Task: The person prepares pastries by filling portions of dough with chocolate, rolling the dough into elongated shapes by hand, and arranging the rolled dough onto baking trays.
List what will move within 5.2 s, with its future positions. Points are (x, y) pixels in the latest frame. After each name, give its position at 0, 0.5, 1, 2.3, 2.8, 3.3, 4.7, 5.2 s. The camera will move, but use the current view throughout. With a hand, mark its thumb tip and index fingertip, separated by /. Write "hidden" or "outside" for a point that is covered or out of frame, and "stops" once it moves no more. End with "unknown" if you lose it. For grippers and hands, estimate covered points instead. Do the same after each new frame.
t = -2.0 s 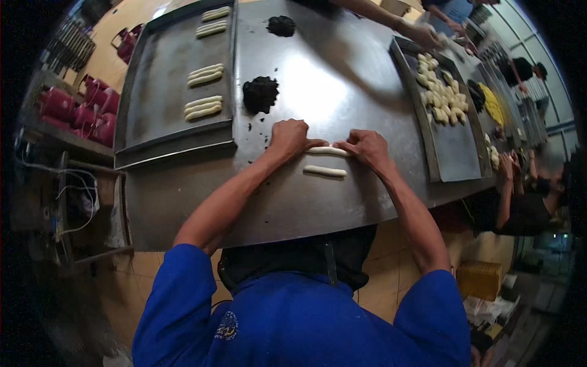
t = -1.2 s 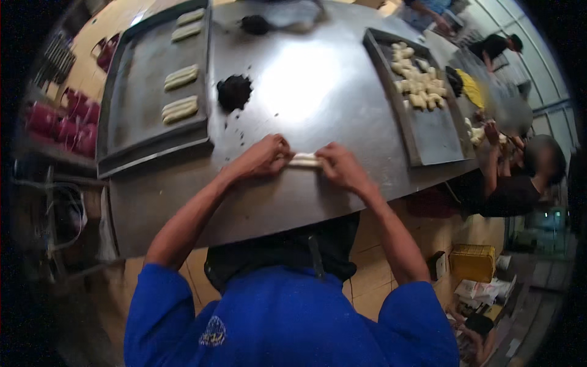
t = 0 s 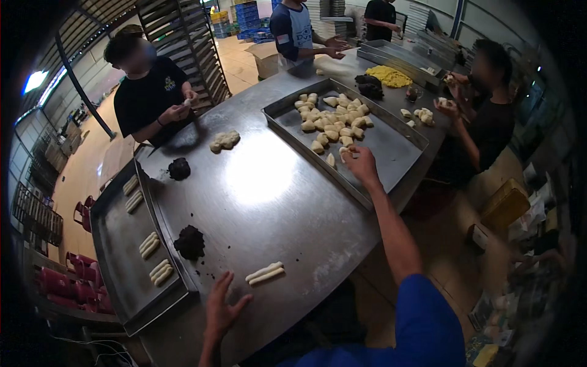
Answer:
dough piece shaped into a stick: (347, 152) (261, 276) (213, 309) (207, 296) (209, 299) (237, 263) (242, 268) (242, 268)
small dough scrap: (219, 317) (219, 317) (219, 317) (219, 317) (219, 317) (219, 317) (236, 315) (224, 312)
left hand: (250, 298)/(230, 274) (257, 266)/(262, 254) (240, 304)/(220, 286) (209, 286)/(226, 282) (219, 278)/(220, 269) (246, 250)/(248, 251) (237, 316)/(237, 312) (228, 317)/(221, 307)
right hand: (346, 153)/(349, 152) (270, 270)/(264, 256) (232, 289)/(227, 281) (228, 274)/(224, 279) (225, 278)/(223, 270) (249, 250)/(256, 242) (243, 318)/(237, 309) (277, 280)/(269, 277)

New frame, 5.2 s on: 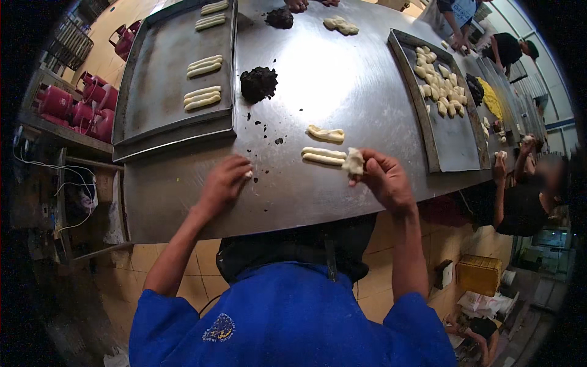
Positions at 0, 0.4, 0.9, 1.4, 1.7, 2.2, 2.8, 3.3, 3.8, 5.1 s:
left hand: (250, 180)/(249, 166) (317, 145)/(311, 134) (322, 128)/(318, 124) (325, 137)/(322, 130) (317, 133)/(307, 125) (323, 133)/(303, 128) (324, 137)/(301, 130) (327, 132)/(302, 127) (328, 130)/(302, 126) (325, 126)/(301, 123)
right hand: (362, 167)/(348, 160) (339, 144)/(337, 137) (334, 136)/(335, 123) (333, 136)/(339, 132) (334, 138)/(349, 128) (339, 137)/(351, 131) (340, 139)/(350, 134) (334, 129)/(346, 128) (335, 127)/(348, 127) (333, 125)/(347, 124)

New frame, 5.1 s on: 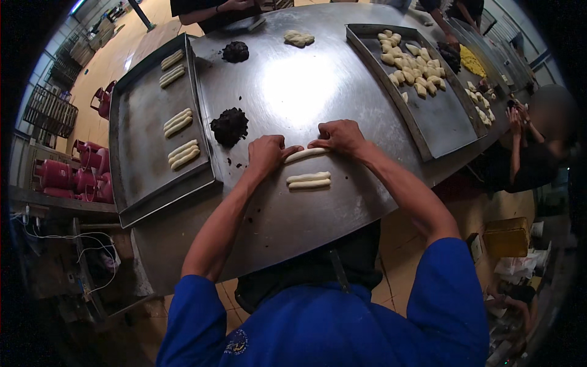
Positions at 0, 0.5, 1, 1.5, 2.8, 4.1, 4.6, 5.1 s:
rolled dough stick: (308, 177) (308, 177) (308, 177) (312, 177) (290, 174) (171, 90) (182, 92) (178, 95)
rolled dough stick: (309, 183) (309, 183) (309, 183) (312, 184) (296, 182) (174, 94) (185, 95) (180, 99)
dough piece shaped into a stick: (306, 153) (305, 152) (311, 172) (314, 170) (286, 167) (167, 87) (179, 88) (176, 91)
left hand: (303, 150)/(280, 152) (293, 157)/(294, 141) (294, 181)/(301, 169) (302, 193)/(298, 162) (285, 178)/(284, 161) (165, 93)/(165, 89) (176, 102)/(170, 93) (199, 95)/(188, 81)
right hand: (310, 146)/(325, 139) (320, 151)/(318, 139) (331, 174)/(325, 168) (345, 184)/(338, 167) (308, 159)/(309, 147) (182, 81)/(184, 75) (200, 87)/(191, 81) (246, 99)/(237, 81)

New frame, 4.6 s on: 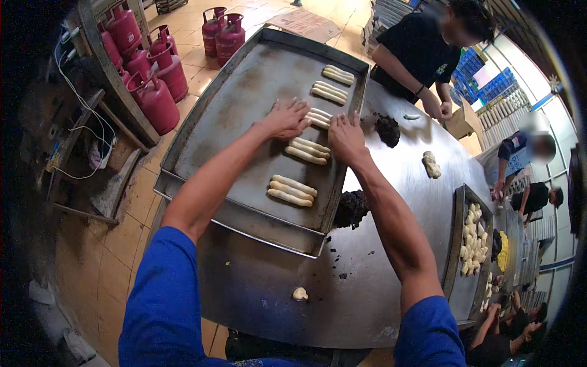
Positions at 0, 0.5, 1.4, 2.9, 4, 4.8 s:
dough piece shaped into a stick: (320, 112) (327, 122) stops
dough piece shaped into a stick: hidden hidden (459, 264) (362, 204) (361, 286) (361, 291)
left hand: (303, 119)/(301, 101) (330, 138)/(328, 111) (362, 329)/(369, 320) (276, 312)/(276, 302) (355, 286)/(356, 276) (356, 289)/(348, 275)
right hand: (333, 129)/(330, 114) (388, 210)/(393, 185) (459, 260)/(460, 266) (355, 204)/(370, 192) (364, 293)/(364, 281) (362, 298)/(378, 292)

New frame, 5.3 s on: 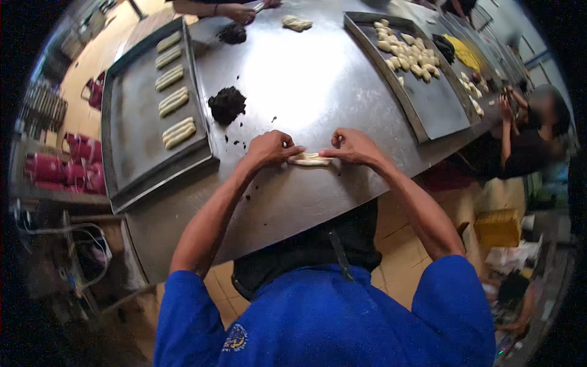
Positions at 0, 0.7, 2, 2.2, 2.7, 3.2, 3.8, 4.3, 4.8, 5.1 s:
dough piece shaped into a stick: (311, 160) (321, 157) (320, 151) (315, 150) stops
dough piece shaped into a stick: (401, 81) (401, 81) (401, 81) (401, 81) (400, 81) (340, 127) (250, 97) (234, 91) (232, 88) (237, 99)
left hand: (306, 156)/(288, 153) (310, 155)/(284, 152) (305, 147)/(281, 142) (291, 140)/(271, 140) (295, 145)/(287, 145) (336, 125)/(332, 117) (227, 208)/(214, 195) (225, 223)/(221, 217) (227, 221)/(224, 216) (217, 197)/(226, 189)
right hand: (324, 158)/(339, 146) (323, 152)/(338, 143) (315, 149)/(333, 141) (324, 122)/(332, 120) (399, 82)/(400, 81) (344, 130)/(338, 120) (237, 109)/(248, 85) (221, 99)/(235, 81) (224, 94)/(232, 77) (243, 86)/(238, 85)

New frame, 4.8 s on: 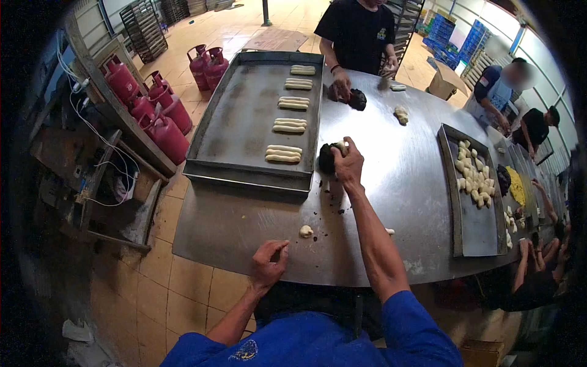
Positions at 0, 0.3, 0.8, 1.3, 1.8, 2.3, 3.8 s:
dough piece shaped into a stick: (340, 148) (351, 163) (371, 192) (386, 210) (383, 216) (383, 215) (390, 211)
left hand: (284, 248)/(284, 243) (294, 225)/(301, 223) (345, 189)/(353, 188) (365, 197)/(367, 198) (374, 211)/(363, 205) (374, 209)/(356, 201) (374, 206)/(354, 195)
right hand: (332, 148)/(343, 138) (360, 155)/(352, 150) (362, 190)/(363, 185) (373, 209)/(375, 200) (378, 211)/(389, 207) (380, 215)/(395, 213) (382, 207)/(395, 208)

